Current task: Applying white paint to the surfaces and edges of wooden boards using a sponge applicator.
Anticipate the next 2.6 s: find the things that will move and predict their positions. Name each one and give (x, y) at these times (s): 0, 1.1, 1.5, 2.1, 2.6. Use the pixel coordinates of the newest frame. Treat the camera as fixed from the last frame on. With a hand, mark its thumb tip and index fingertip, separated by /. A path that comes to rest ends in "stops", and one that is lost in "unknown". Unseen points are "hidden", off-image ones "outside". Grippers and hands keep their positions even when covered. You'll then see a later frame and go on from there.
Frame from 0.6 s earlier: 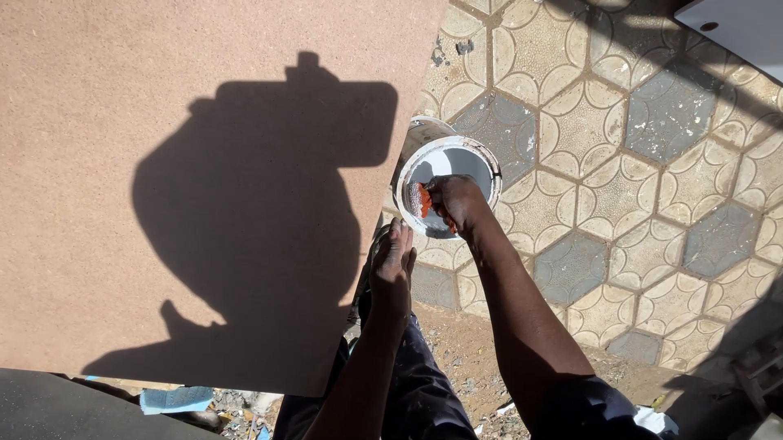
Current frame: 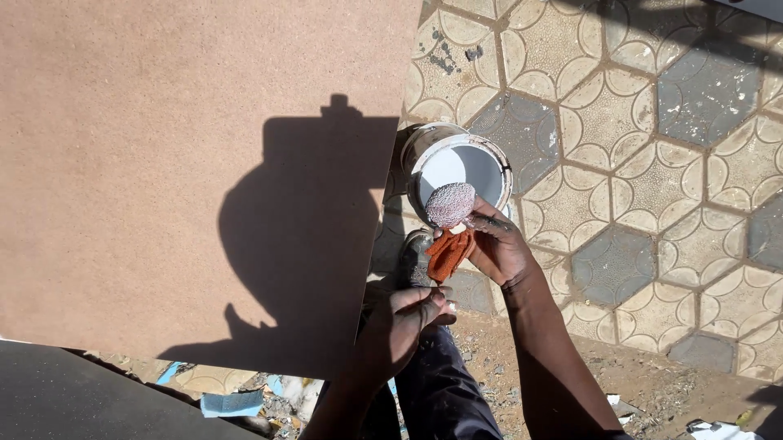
orange sponge applicator with white paint: (450, 218) (371, 265) (365, 381) (343, 376) (329, 380)
left hand: (438, 292)/(446, 294) (310, 235)/(276, 276) (315, 231)/(277, 276) (308, 237)/(272, 282) (306, 223)/(247, 243)
right hand: (469, 218)/(449, 192) (373, 275)/(378, 264) (359, 376)/(363, 369) (349, 403)/(356, 400) (346, 405)/(338, 381)

